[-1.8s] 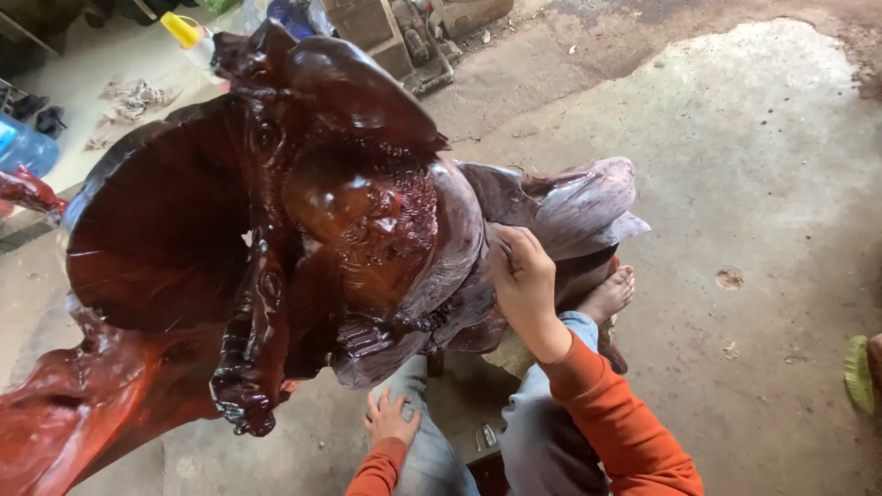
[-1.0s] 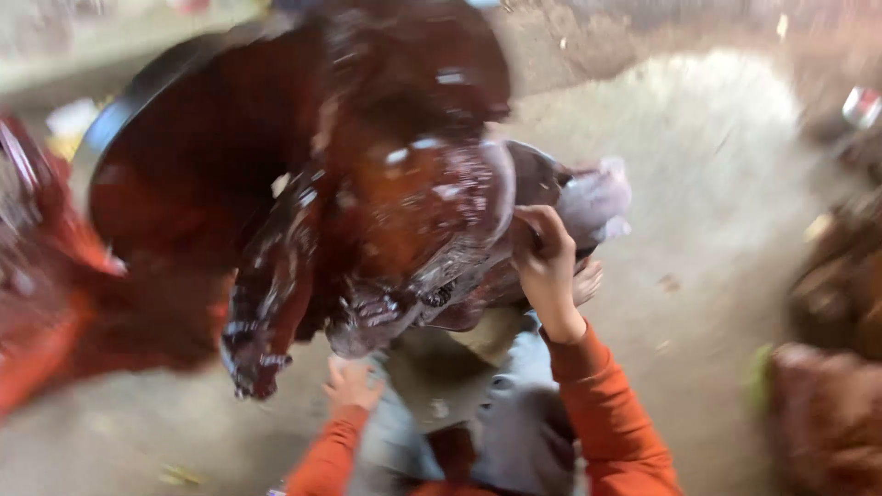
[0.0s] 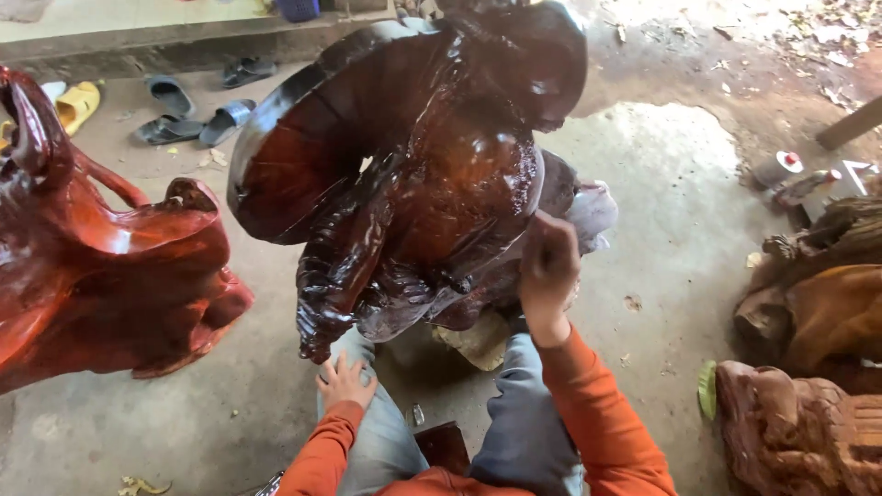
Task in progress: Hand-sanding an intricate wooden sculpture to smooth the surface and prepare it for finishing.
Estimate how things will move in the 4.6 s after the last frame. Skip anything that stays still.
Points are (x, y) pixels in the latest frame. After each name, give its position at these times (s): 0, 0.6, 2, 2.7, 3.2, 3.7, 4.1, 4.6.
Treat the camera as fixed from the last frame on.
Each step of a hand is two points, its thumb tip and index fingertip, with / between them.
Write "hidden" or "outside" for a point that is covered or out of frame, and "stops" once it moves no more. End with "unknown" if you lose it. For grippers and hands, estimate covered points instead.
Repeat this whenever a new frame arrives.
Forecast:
small folded piece of sandpaper: (536, 215) hidden (519, 215) (520, 220) (520, 194) (499, 190) (507, 221) (489, 210)
right hand: (533, 231)/(534, 229) (543, 217)/(546, 206) (516, 231)/(520, 214) (511, 240)/(518, 220) (520, 211)/(519, 192) (499, 203)/(499, 186) (515, 231)/(505, 217) (496, 232)/(475, 224)

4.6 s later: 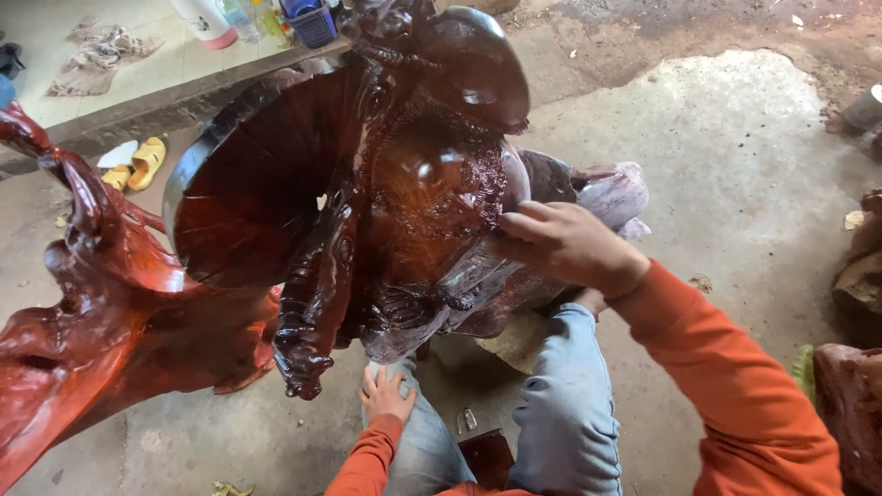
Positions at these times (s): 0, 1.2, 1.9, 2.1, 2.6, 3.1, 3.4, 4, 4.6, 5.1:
small folded piece of sandpaper: (498, 225) (573, 204) (522, 227) (527, 175) (567, 227) (575, 298) (566, 381) (492, 425) (432, 403) (459, 317)
left hand: (413, 391)/(401, 376) (412, 386)/(401, 371) (413, 384)/(403, 369) (412, 382)/(401, 368) (409, 390)/(398, 375) (412, 391)/(404, 379) (454, 397)/(445, 378) (490, 429)/(485, 432) (423, 413)/(423, 410) (396, 385)/(389, 379)
right hand: (509, 246)/(484, 242) (578, 226)/(584, 209) (527, 240)/(526, 228) (529, 191)/(531, 182) (564, 237)/(565, 216) (584, 309)/(596, 301) (581, 387)/(560, 378) (500, 439)/(494, 428) (431, 402)/(432, 400) (451, 309)/(454, 314)

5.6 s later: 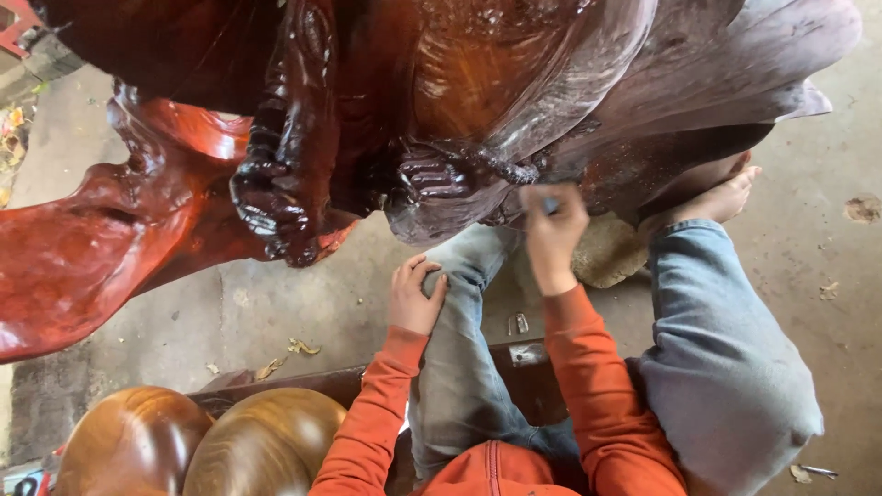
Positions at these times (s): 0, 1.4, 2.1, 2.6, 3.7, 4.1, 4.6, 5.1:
small folded piece of sandpaper: (537, 200) (552, 204) (573, 198) (540, 215) (531, 229) (529, 236) (527, 230) (551, 218)
right hand: (523, 189)/(529, 194) (547, 192)/(548, 202) (577, 183)/(580, 196) (544, 197)/(548, 213) (528, 210)/(534, 225) (539, 217)/(545, 226) (529, 216)/(538, 228) (554, 202)/(560, 213)

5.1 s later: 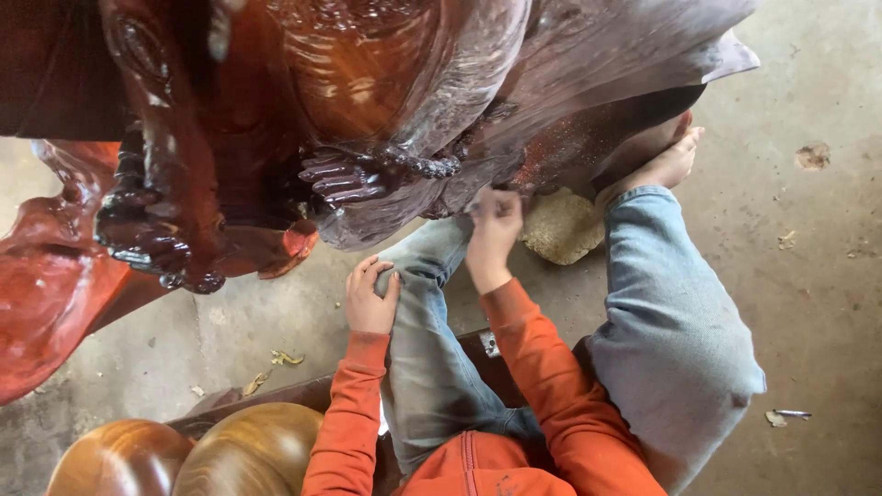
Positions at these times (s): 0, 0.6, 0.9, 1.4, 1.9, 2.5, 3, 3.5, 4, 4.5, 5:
small folded piece of sandpaper: (480, 204) (492, 186) (482, 199) (490, 192) (538, 159) (525, 159) (548, 146) (547, 149) (507, 164) (529, 156) (501, 167)
right hand: (480, 187)/(487, 197) (500, 172)/(503, 185) (489, 181)/(490, 193) (504, 177)/(506, 188) (529, 149)/(524, 154) (528, 150)/(523, 159) (546, 136)/(555, 140) (543, 138)/(551, 141) (509, 153)/(512, 159) (524, 140)/(521, 148) (491, 151)/(495, 162)

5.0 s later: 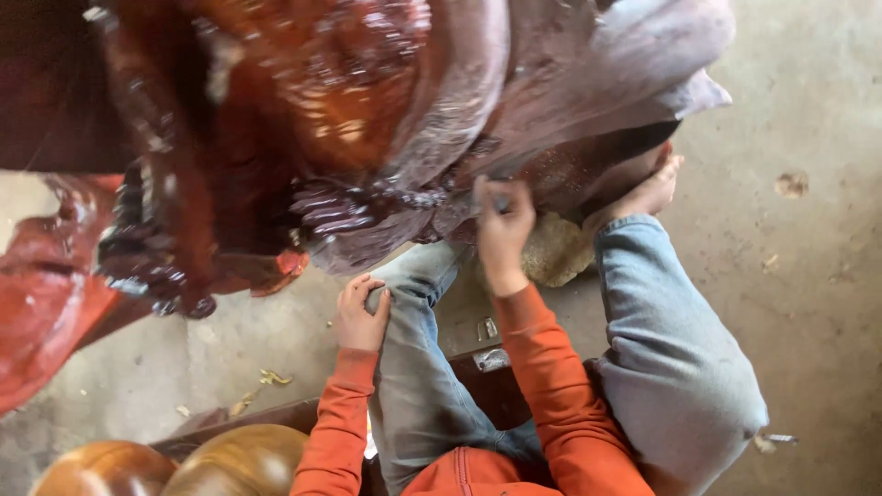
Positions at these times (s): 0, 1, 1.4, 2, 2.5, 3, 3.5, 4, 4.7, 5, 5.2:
small folded piece of sandpaper: (488, 197) (538, 173) (526, 139) (549, 117) (566, 68) (543, 66) (558, 45) (564, 37) (573, 41) stops
left hand: (389, 294)/(384, 287) (394, 290)/(387, 284) (395, 292)/(387, 284) (393, 294)/(387, 284) (393, 300)/(386, 290) (415, 300)/(408, 290) (423, 296)/(414, 285) (419, 296)/(411, 285) stops
right hand: (477, 181)/(481, 192) (541, 166)/(545, 175) (515, 112)/(519, 135) (543, 100)/(547, 107) (558, 60)/(569, 63) (548, 59)/(563, 70) (567, 44)/(549, 43) (643, 38)/(604, 36) (579, 77)/(557, 59) (539, 88)/(514, 90) (596, 51)/(574, 32)

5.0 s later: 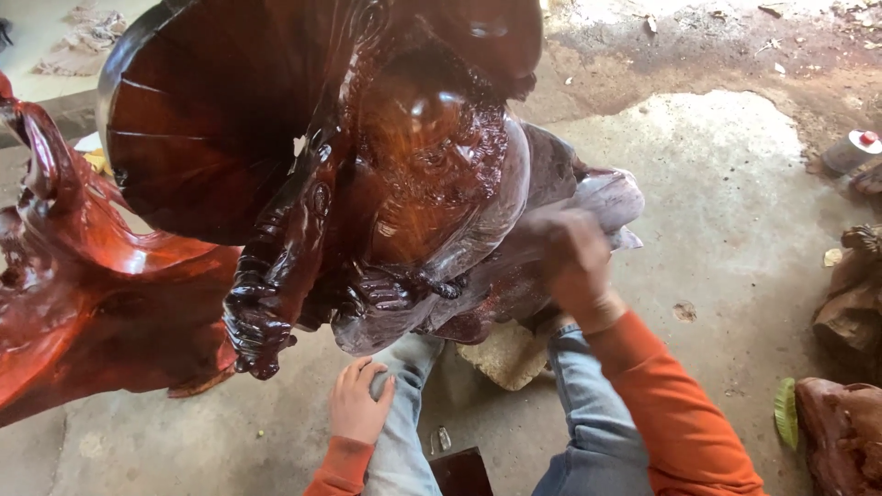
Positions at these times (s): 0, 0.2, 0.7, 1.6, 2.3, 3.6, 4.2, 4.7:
small folded piece of sandpaper: (556, 203) (556, 204) (547, 213) (531, 228) (543, 234) (546, 234) (518, 244) (552, 229)
right hand: (543, 228)/(527, 226) (566, 209)/(555, 197) (546, 220)/(531, 220) (533, 230)/(541, 228) (542, 239)/(546, 238) (537, 217)/(541, 223) (513, 230)/(523, 232) (545, 216)/(547, 224)

